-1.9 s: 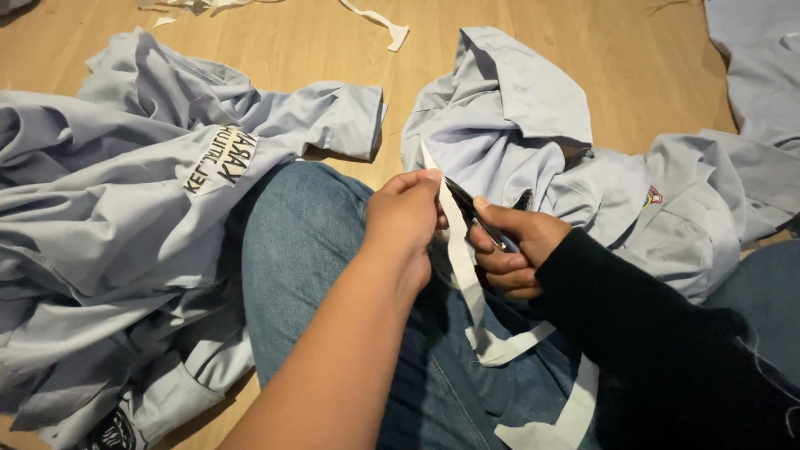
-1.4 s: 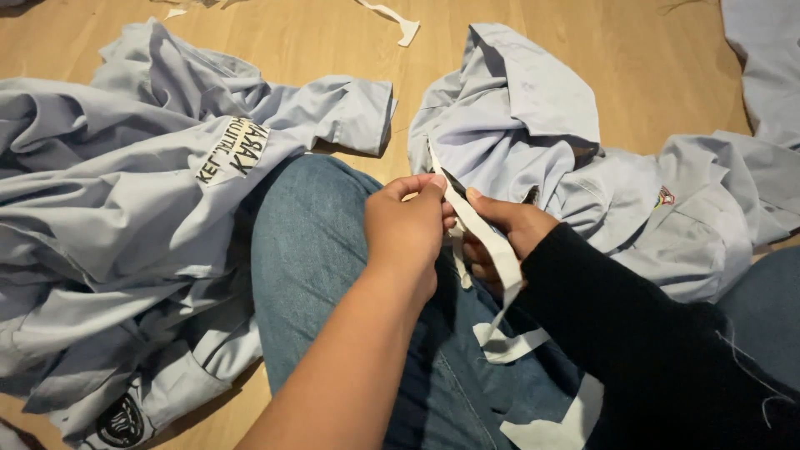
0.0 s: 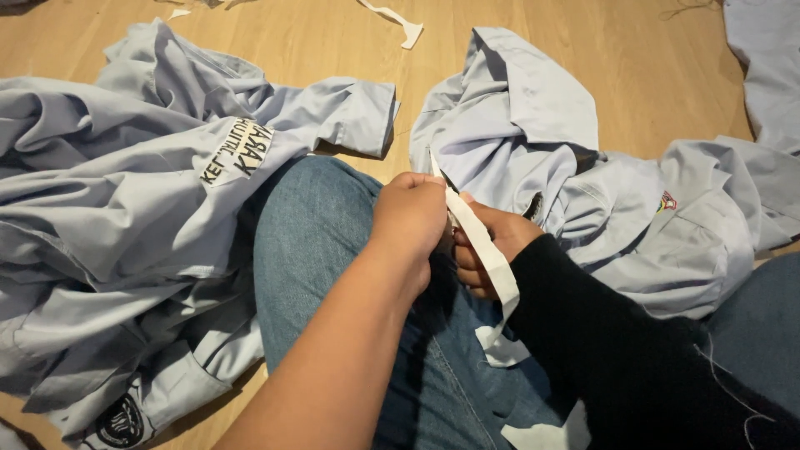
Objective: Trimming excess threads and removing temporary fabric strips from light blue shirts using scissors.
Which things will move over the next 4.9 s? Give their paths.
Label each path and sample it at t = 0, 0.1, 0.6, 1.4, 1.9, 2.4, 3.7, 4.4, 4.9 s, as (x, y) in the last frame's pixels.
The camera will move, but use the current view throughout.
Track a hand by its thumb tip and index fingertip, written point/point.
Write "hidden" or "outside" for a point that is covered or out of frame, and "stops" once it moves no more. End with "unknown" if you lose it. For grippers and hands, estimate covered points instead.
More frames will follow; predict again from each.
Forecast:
thread snips with blue handle: (454, 189) (453, 189) (451, 184) (462, 212) (466, 206) (462, 208) (466, 212) (463, 201) (463, 200)
long white fabric strip: (499, 337) (498, 337) (498, 339) (494, 346) (496, 346) (496, 348) (492, 348) stops
left hand: (433, 193)/(445, 192) (435, 192)/(446, 191) (438, 190)/(447, 192) (440, 192)/(455, 199) (441, 182)/(453, 187) (433, 196)/(451, 193) (443, 194)/(457, 187) (443, 197)/(457, 193) (450, 195)/(464, 194)
right hand: (460, 192)/(474, 242) (454, 199)/(473, 244) (456, 187)/(472, 238) (461, 186)/(460, 236) (466, 190)/(482, 243) (460, 195)/(475, 247) (461, 189)/(458, 237) (464, 178)/(464, 219) (466, 175)/(464, 220)

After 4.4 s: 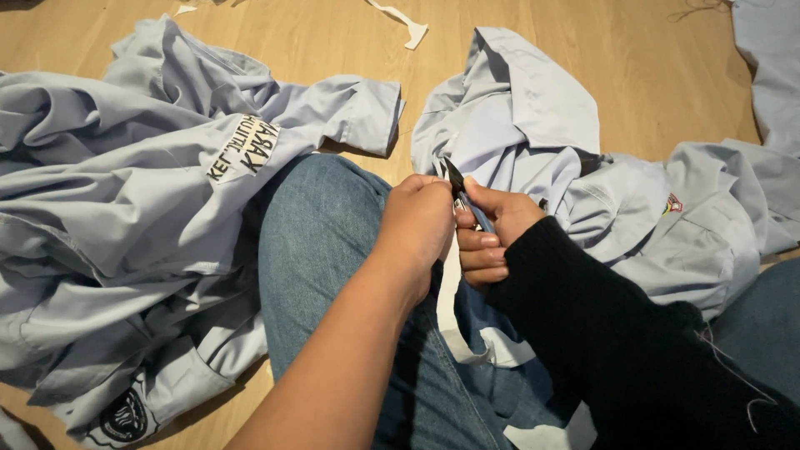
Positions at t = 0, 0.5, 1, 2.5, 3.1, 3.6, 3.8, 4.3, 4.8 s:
thread snips with blue handle: (468, 201) (468, 200) (465, 202) (642, 149) (619, 204) (695, 153) (697, 154) (690, 238) (703, 232)
light blue shirt with patches: (578, 183) (578, 183) (578, 183) (561, 184) (559, 194) (570, 185) (572, 178) (539, 168) (535, 152)
long white fabric strip: (492, 351) (493, 352) (493, 351) (615, 307) stops
left hand: (448, 197)/(462, 193) (455, 195)/(468, 194) (447, 197)/(461, 193) (523, 184)/(443, 187) (444, 165)/(440, 152) (628, 272)/(524, 209) (561, 223)/(558, 187) (420, 146)/(424, 143) (543, 214)/(547, 186)
right hand: (469, 178)/(468, 220) (471, 175)/(468, 220) (464, 182)/(468, 224) (613, 156)/(591, 198) (583, 239)/(608, 246) (610, 186)/(648, 192) (605, 189)/(639, 200) (627, 216)/(656, 239) (626, 228)/(636, 251)

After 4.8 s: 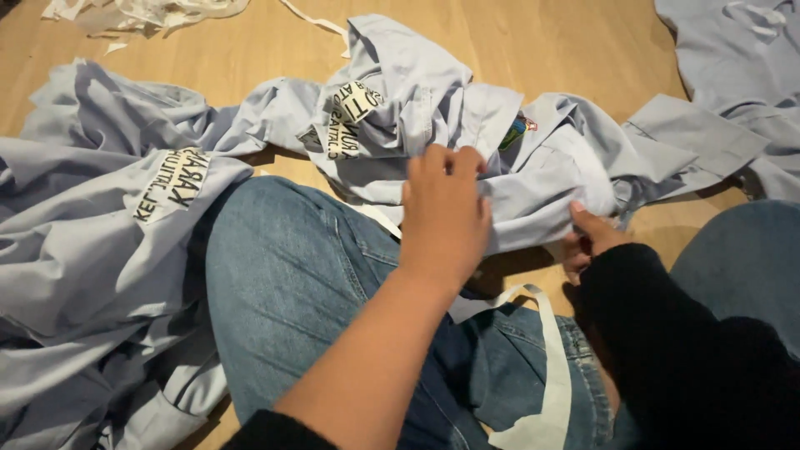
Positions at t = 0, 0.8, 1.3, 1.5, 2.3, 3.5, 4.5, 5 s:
thread snips with blue handle: (631, 199) (646, 187) (651, 213) (640, 222) (643, 190) (639, 186) (644, 136) (581, 225)
light blue shirt with patches: (469, 144) (485, 133) (493, 147) stops
left hand: (480, 204)/(478, 177) (549, 157)/(536, 161) (451, 144)/(455, 131) (532, 181)/(517, 162) (549, 192)/(549, 181) (522, 167)/(529, 173) (530, 183)/(530, 194) (548, 189)/(544, 199)
right hand: (569, 204)/(582, 226) (592, 169)/(608, 189) (581, 209)/(610, 225) (574, 207)/(591, 221) (577, 200)/(615, 219) (576, 198)/(599, 201) (645, 150)/(608, 235) (587, 192)/(560, 241)

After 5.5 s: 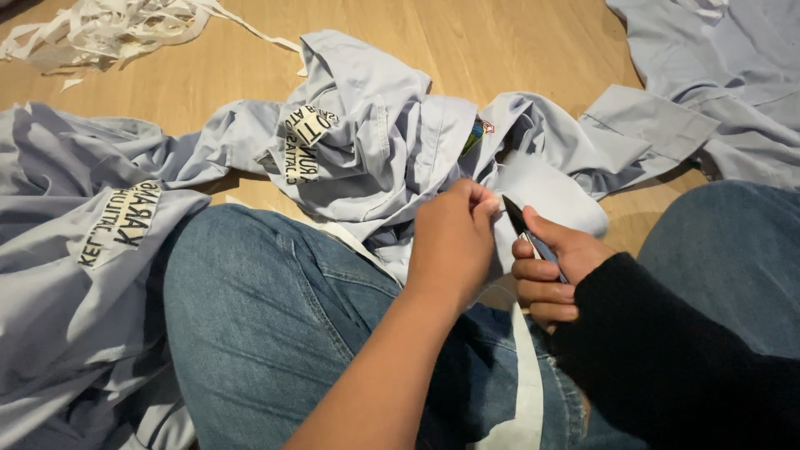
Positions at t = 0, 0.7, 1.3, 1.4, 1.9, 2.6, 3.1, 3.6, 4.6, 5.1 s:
thread snips with blue handle: (529, 235) (668, 211) (580, 183) (574, 172) (558, 125) (518, 117) (516, 187) (521, 180) (576, 200) (558, 160)
light blue shirt with patches: (438, 150) (432, 149) (405, 149) (398, 148) (363, 126) (336, 122) (362, 142) (394, 127) (423, 132) (413, 144)
left hand: (493, 200)/(489, 211) (458, 190)/(463, 200) (376, 169)/(404, 174) (364, 167)/(381, 164) (444, 154)/(436, 140) (413, 113)/(414, 117) (449, 135)/(449, 147) (495, 132)/(493, 143) (467, 222)/(452, 174) (494, 191)/(486, 191)
right hand: (530, 205)/(519, 248) (694, 171)/(645, 215) (523, 180)/(558, 189) (516, 170)/(559, 184) (478, 143)/(522, 143) (445, 139)/(479, 143) (553, 120)/(490, 185) (539, 141)/(499, 204) (581, 187)/(539, 196) (499, 194)/(573, 148)

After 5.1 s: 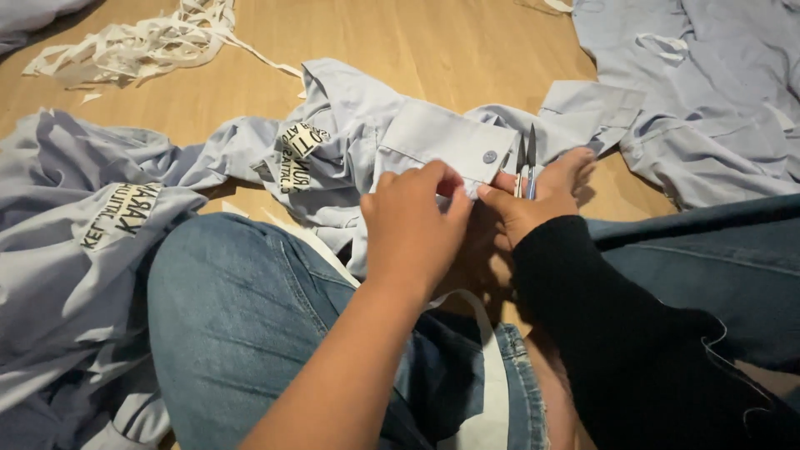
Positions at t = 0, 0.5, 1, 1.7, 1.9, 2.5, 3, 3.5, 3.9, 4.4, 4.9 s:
thread snips with blue handle: (525, 170) (519, 147) (503, 219) (518, 218) (542, 221) (499, 231) hidden hidden hidden (545, 227) (544, 204)
light blue shirt with patches: (394, 150) (393, 130) (398, 131) (402, 130) (405, 129) (384, 130) (382, 124) (392, 139) (478, 127) (473, 123) (485, 120)
left hand: (462, 191)/(456, 192) (469, 161)/(473, 163) (485, 160)/(484, 165) (435, 148)/(443, 164) (448, 182)/(400, 130) (430, 127)/(425, 122) (448, 164)/(438, 144) (443, 203)/(420, 173) (490, 210)/(444, 168) (494, 208)/(466, 184) (484, 182)/(440, 177)
right hand: (472, 199)/(540, 160) (475, 174)/(481, 165) (505, 185)/(474, 224) (524, 183)/(494, 216) (551, 191)/(517, 215) (510, 187)/(482, 221) (479, 147)/(473, 150) (480, 111)/(474, 116) (601, 133)/(594, 133) (526, 210)/(514, 208) (529, 228)/(514, 219)

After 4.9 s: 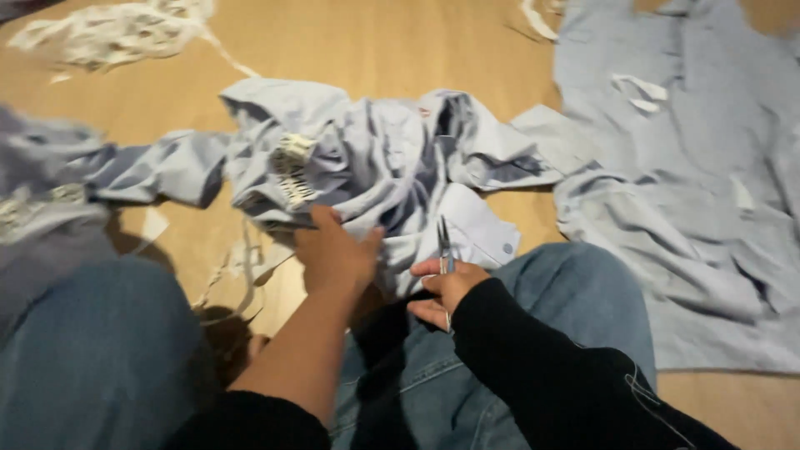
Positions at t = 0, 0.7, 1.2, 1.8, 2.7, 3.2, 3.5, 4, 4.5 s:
thread snips with blue handle: (446, 260) (417, 264) (448, 242) (493, 255) (425, 237) (391, 213) (511, 240) (373, 205) (434, 236)
light blue shirt with patches: (388, 169) (349, 193) (338, 201) (343, 213) (332, 224) (338, 232) (351, 232) (347, 250) (346, 248)
left hand: (378, 232)/(336, 221) (267, 177)/(290, 177) (168, 238)/(97, 209) (345, 292)/(333, 275) (298, 266)/(253, 223) (327, 319)/(295, 284) (349, 316)/(296, 288) (335, 288)/(298, 248) (268, 264)/(275, 245)
right hand: (425, 283)/(415, 270) (376, 275)/(392, 262) (405, 258)/(422, 256) (458, 231)/(472, 232) (406, 251)/(399, 250) (363, 239)/(373, 225) (466, 228)/(487, 231) (332, 235)/(360, 221) (373, 247)/(416, 245)

